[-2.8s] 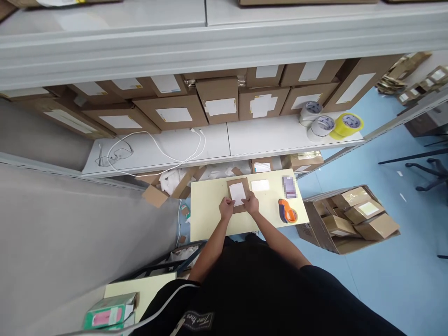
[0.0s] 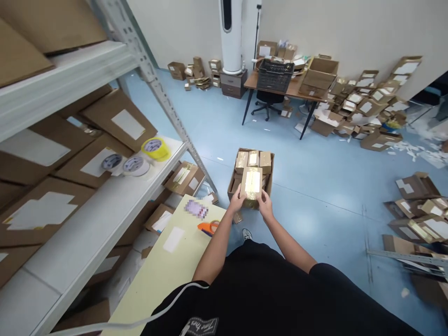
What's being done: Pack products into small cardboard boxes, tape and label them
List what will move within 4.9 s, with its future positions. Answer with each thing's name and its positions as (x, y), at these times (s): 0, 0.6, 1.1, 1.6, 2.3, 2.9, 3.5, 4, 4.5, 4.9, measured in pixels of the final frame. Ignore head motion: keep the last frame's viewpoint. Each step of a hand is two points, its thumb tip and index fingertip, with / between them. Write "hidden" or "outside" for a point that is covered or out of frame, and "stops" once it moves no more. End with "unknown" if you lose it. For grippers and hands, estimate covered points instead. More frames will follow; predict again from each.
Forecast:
orange and blue tape dispenser: (209, 228) (209, 228) (209, 228) (209, 228) (202, 233) (147, 293) outside (114, 319) (106, 303) (101, 300)
left hand: (245, 197)/(239, 186) (249, 178)/(243, 171) (214, 196)/(208, 189) (171, 257)/(163, 253) (170, 278)/(166, 271) outside/(100, 325) outside outside/(100, 324) (65, 325)/(91, 303) (64, 323)/(87, 298)
right hand: (258, 195)/(260, 188) (270, 176)/(270, 171) (223, 191)/(221, 183) (196, 223)/(196, 215) (205, 241)/(206, 234) (153, 308)/(154, 289) (138, 329)/(133, 323) (146, 306)/(139, 291) (139, 287)/(135, 273) (134, 286)/(133, 271)

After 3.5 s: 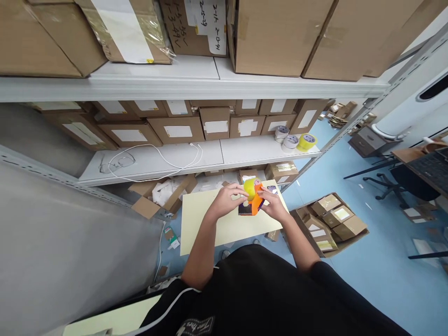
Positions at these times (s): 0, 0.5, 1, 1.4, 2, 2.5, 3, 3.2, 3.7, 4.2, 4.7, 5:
orange and blue tape dispenser: (252, 199) (260, 189) (264, 180) (264, 177) (265, 173) (266, 149) (264, 147) (268, 148) stops
left hand: (248, 197)/(250, 195) (257, 180)/(256, 184) (266, 170)/(267, 172) (266, 168)/(267, 169) (277, 175)/(273, 154) (263, 175)/(252, 156) (244, 188)/(234, 175) (236, 202)/(227, 191) (227, 244)/(216, 236) outside outside outside
right hand: (254, 205)/(253, 200) (262, 200)/(262, 191) (265, 190)/(264, 182) (267, 187)/(264, 180) (269, 179)/(267, 176) (269, 154)/(270, 151) (265, 154)/(265, 145) (264, 164)/(262, 154) (239, 205)/(233, 195) (183, 288)/(171, 273) outside outside

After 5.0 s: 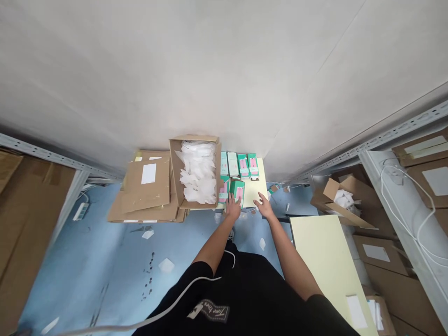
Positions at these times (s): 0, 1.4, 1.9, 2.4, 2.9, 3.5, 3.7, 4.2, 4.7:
green product box: (237, 190) (298, 218) (368, 286) (355, 279) (348, 274) (352, 276) (351, 276) (352, 279) (350, 281)
left hand: (240, 207)/(239, 197) (295, 229)/(293, 216) (357, 287)/(362, 266) (347, 277)/(357, 265) (339, 278)/(349, 268) (348, 279)/(353, 275) (355, 273)/(351, 269) (349, 278)/(356, 279) (341, 275)/(358, 278)
right hand: (252, 199)/(255, 193) (297, 230)/(301, 219) (363, 297)/(369, 289) (350, 285)/(357, 284) (343, 280)/(351, 281) (347, 283)/(351, 283) (344, 282)/(350, 282) (343, 277)/(349, 283) (341, 277)/(346, 283)

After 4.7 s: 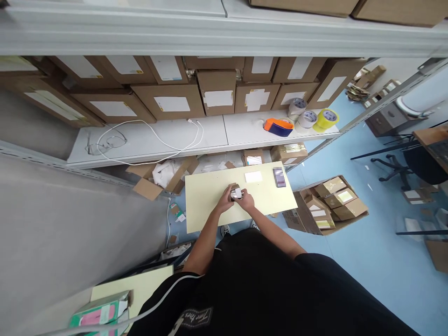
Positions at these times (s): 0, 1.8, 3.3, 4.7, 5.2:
green product box: (236, 194) hidden (258, 201) stops
pink tumbler: hidden (244, 182) (251, 176) (250, 178) (252, 181)
right hand: (235, 198)/(240, 193) (245, 186)/(249, 171) (253, 194)/(253, 163) (250, 196)/(258, 166) (258, 188)/(265, 166)

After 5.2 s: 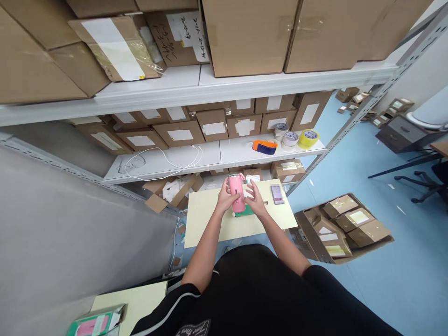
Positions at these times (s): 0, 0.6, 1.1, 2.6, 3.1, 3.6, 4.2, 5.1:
green product box: (245, 211) (246, 208) (246, 206) (230, 205) (227, 204) (227, 206) (230, 207) (231, 210)
pink tumbler: (237, 192) (255, 197) (278, 197) (234, 195) (233, 197) (225, 201) (229, 209) hidden
left hand: (241, 194)/(228, 177) (260, 202)/(249, 184) (264, 202)/(264, 189) (232, 213)/(229, 197) (230, 214)/(226, 203) (231, 214)/(224, 205) (230, 215)/(228, 204) (230, 215)/(231, 207)
right hand: (241, 198)/(250, 179) (251, 190)/(257, 184) (274, 187)/(276, 184) (235, 191)/(241, 182) (234, 196)/(243, 188) (226, 201)/(234, 192) (228, 214)/(232, 204) (231, 209)/(235, 209)

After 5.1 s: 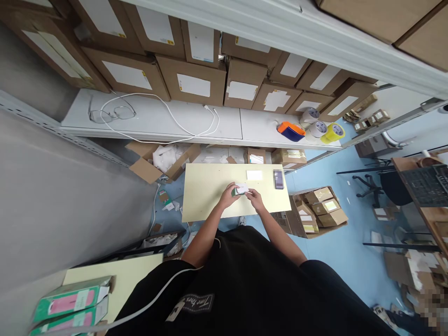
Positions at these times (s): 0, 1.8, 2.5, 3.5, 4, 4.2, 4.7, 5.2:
orange and blue tape dispenser: (290, 132) (290, 132) (290, 132) (283, 140) (279, 177) (280, 177) (290, 177) (282, 173)
green product box: (239, 191) (204, 172) stops
left hand: (238, 197)/(239, 189) (200, 174)/(194, 168) (252, 167)/(250, 159) (251, 188)/(249, 178) (256, 188)/(245, 173) (265, 183)/(255, 168) (260, 178)/(259, 175) (282, 192)/(277, 181)
right hand: (245, 192)/(246, 191) (205, 174)/(207, 172) (283, 158)/(287, 150) (289, 149)/(282, 148) (285, 184)/(279, 182) (288, 184)/(284, 183) (292, 184)/(289, 182) (282, 183)/(282, 176)

